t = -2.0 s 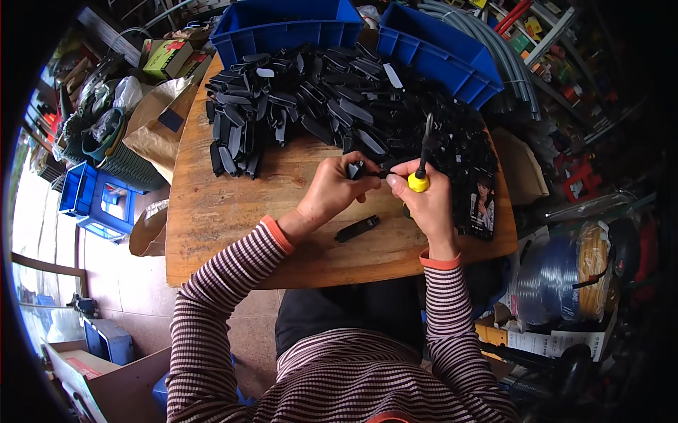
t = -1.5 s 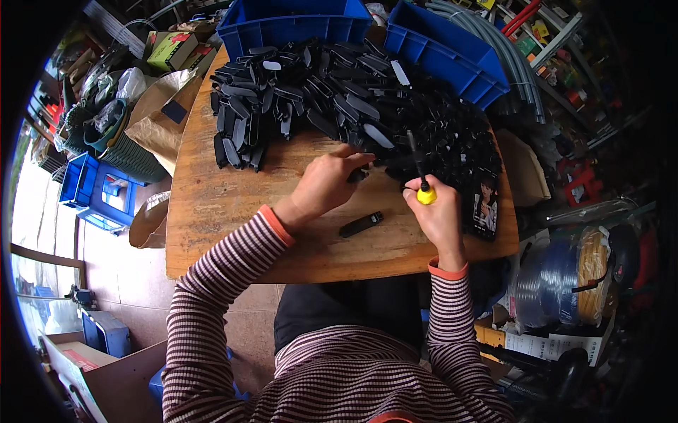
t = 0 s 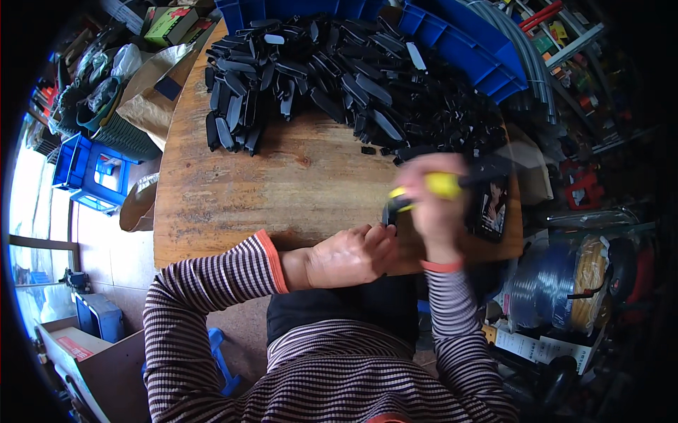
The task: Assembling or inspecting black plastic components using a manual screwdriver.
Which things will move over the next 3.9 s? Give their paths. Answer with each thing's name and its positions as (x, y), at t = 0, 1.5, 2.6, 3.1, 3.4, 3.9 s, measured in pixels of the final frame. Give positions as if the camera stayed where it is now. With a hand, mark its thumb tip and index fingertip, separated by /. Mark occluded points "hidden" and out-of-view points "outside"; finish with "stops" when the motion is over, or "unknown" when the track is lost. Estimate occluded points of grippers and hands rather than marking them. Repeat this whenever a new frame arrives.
yellow-handled screwdriver: (445, 185) (390, 137) (429, 198) (427, 200) (413, 204) (467, 175)
black plastic shell: hidden (368, 225) (376, 196) (392, 196) (391, 204) (390, 203)
black plastic shell: (388, 216) (350, 248) (380, 251) (382, 250) (380, 259) (383, 263)
left hand: (371, 260)/(384, 241) (337, 244)/(352, 225) (374, 240)/(388, 220) (376, 247)/(389, 234) (369, 254)/(391, 234) (371, 258)/(396, 233)
right hand: (397, 174)/(399, 175) (373, 139)/(382, 130) (410, 194)/(421, 190) (404, 194)/(412, 185) (399, 200)/(403, 190) (416, 169)/(421, 169)

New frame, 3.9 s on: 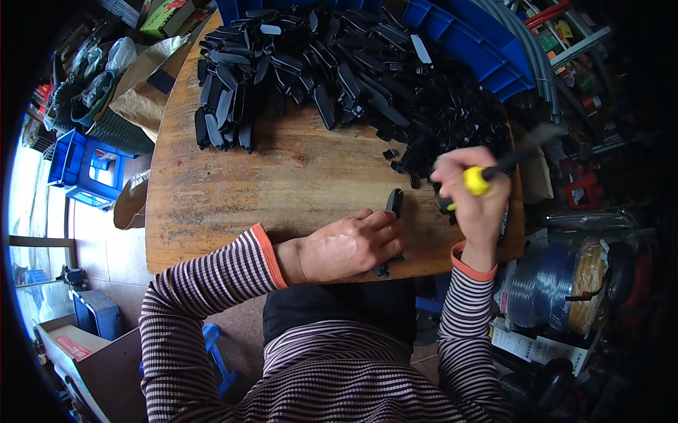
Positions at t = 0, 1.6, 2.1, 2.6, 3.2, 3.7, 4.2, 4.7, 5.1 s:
yellow-handled screwdriver: (477, 180) (449, 196) (406, 207) (407, 215) (485, 183) (426, 182) (443, 208) (420, 188) (392, 185)
black plastic shell: hidden (383, 188) (379, 213) (388, 217) (388, 207) hidden hidden hidden hidden
black plastic shell: hidden hidden hidden hidden hidden hidden (363, 202) (376, 184) (366, 188)
left hand: (373, 261)/(399, 236) (371, 183)/(381, 168) (361, 248)/(377, 226) (370, 252)/(382, 230) (372, 239)/(391, 221) (357, 100)/(372, 88) (347, 188)/(367, 171) (359, 221)/(382, 192) (363, 230)/(375, 212)
right hand: (423, 171)/(429, 171) (426, 186)/(437, 182) (396, 203)/(402, 195) (398, 209)/(402, 201) (436, 160)/(442, 159) (414, 185)/(423, 173) (420, 198)/(432, 192) (401, 182)/(410, 177) (379, 179)/(383, 170)

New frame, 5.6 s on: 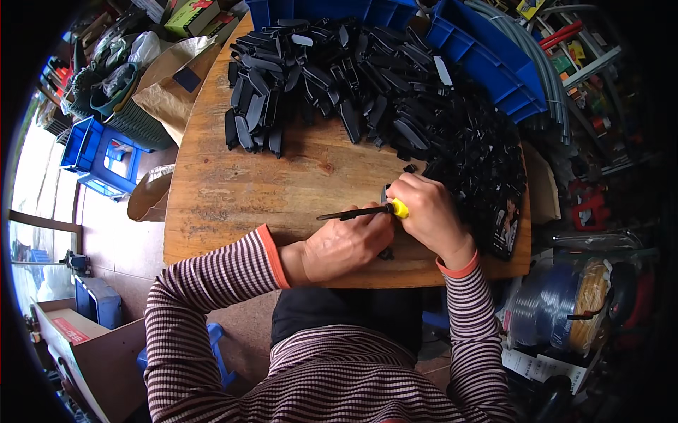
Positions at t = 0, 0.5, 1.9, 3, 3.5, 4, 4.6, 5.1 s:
yellow-handled screwdriver: (397, 208) (417, 162) (451, 247) (437, 214) (395, 218) (439, 179) (452, 234) (435, 233)
black plastic shell: hidden hidden (366, 206) (392, 211) (386, 221) (390, 215) hidden hidden
black plastic shell: hidden hidden (377, 184) (379, 263) (379, 282) (376, 279) hidden hidden
left hand: (370, 246)/(383, 230) (365, 246)/(387, 221) (360, 190)/(360, 182) (363, 259)/(388, 243) (365, 274)/(381, 256) (360, 275)/(382, 255) (383, 25)/(414, 5) (296, 86)/(317, 72)
right hand: (398, 201)/(395, 193) (395, 152)/(398, 149) (441, 246)/(449, 236) (422, 207)/(425, 197) (400, 213)/(398, 205) (418, 163)/(420, 167) (442, 230)/(448, 220) (437, 227)/(433, 216)

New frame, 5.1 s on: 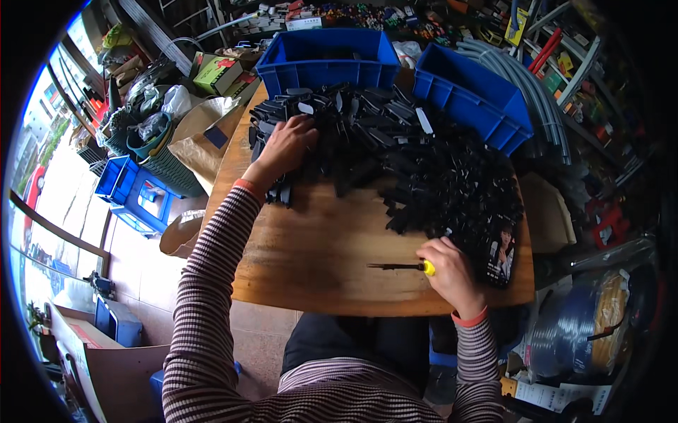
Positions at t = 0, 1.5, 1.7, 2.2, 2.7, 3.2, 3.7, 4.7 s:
yellow-handled screwdriver: (427, 268) (397, 256) (429, 223) (465, 242) (438, 244) (433, 263) (407, 252) (474, 218)
black plastic shell: hidden (384, 245) (384, 251) (382, 274) hidden hidden hidden hidden
black plastic shell: hidden hidden hidden hidden hidden (386, 271) (389, 258) (388, 252)
left hand: (304, 147)/(320, 135) (378, 281)/(384, 268) (376, 280)/(384, 266) (373, 268)/(393, 262) (331, 184)/(333, 164) (366, 260)/(386, 249) (374, 296)/(392, 282) (382, 294)/(403, 279)
right hand: (430, 262)/(424, 252) (395, 250)/(394, 245) (391, 222)/(399, 219) (449, 237)/(452, 232) (436, 244)/(440, 237) (430, 263)/(429, 253) (400, 251)/(401, 242) (431, 209)/(432, 207)

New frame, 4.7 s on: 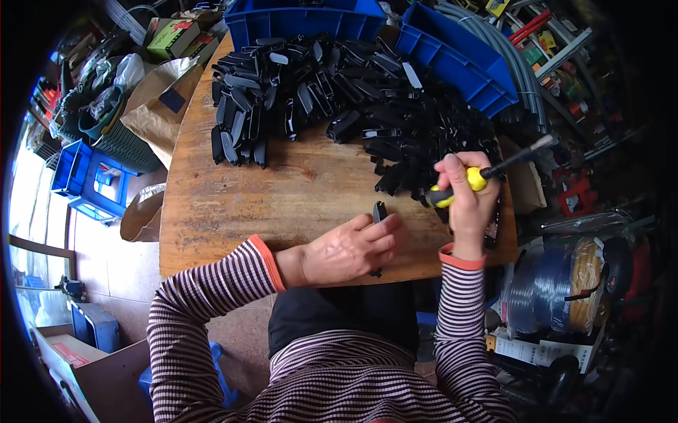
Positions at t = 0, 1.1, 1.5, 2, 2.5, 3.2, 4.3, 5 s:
yellow-handled screwdriver: (476, 179) (414, 193) (437, 200) (391, 200) (388, 205) (410, 193) (427, 227) (398, 216)
black plastic shell: hidden (341, 205) (360, 222) (364, 204) (363, 208) hidden hidden hidden
black plastic shell: hidden (343, 175) (348, 218) (361, 257) (362, 263) (358, 226) hidden hidden
left hand: (375, 259)/(398, 243) (338, 176)/(349, 166) (351, 220)/(373, 204) (351, 248)/(368, 233) (354, 250)/(364, 237) (346, 225)/(365, 206) (325, 133)/(330, 122) (361, 252)/(379, 237)
right hand: (430, 167)/(430, 165) (409, 196)/(412, 184) (419, 194)/(429, 187) (376, 196)/(381, 187) (376, 206)/(379, 198) (397, 188)/(404, 183) (412, 218)/(418, 212) (391, 210)/(393, 201)

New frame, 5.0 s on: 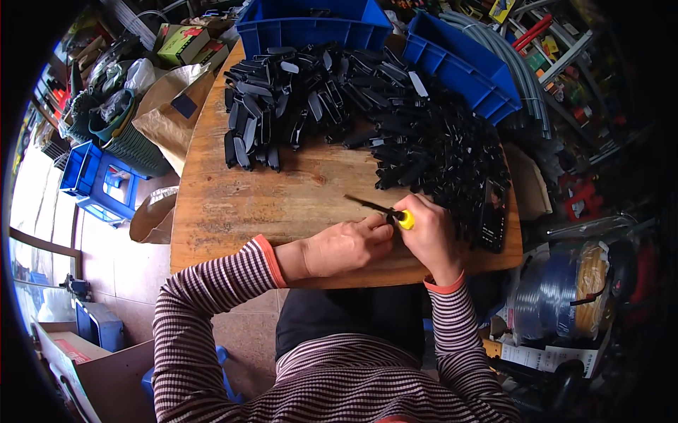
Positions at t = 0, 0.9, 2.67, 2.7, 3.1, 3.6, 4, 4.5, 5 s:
yellow-handled screwdriver: (405, 219) (455, 216) (435, 236) (435, 235) (424, 224) (397, 215) (466, 170) (438, 226) (422, 232)
black plastic shell: hidden hidden (383, 201) (382, 201) (382, 202) (384, 203) (388, 205) (383, 218) hidden
left hand: (369, 255)/(387, 239) (371, 236)/(392, 227) (371, 244)/(389, 225) (372, 244)/(389, 225) (373, 245)/(391, 227) (374, 246)/(386, 233) (371, 249)/(385, 235) (372, 220)/(387, 207) (343, 144)/(347, 133)
right hand: (398, 214)/(400, 205) (445, 207)/(451, 203) (419, 239)/(425, 225) (418, 238)/(424, 224) (417, 223)/(418, 213) (395, 205)/(394, 198) (405, 158)/(410, 160) (428, 220)/(428, 211) (422, 233)/(415, 220)

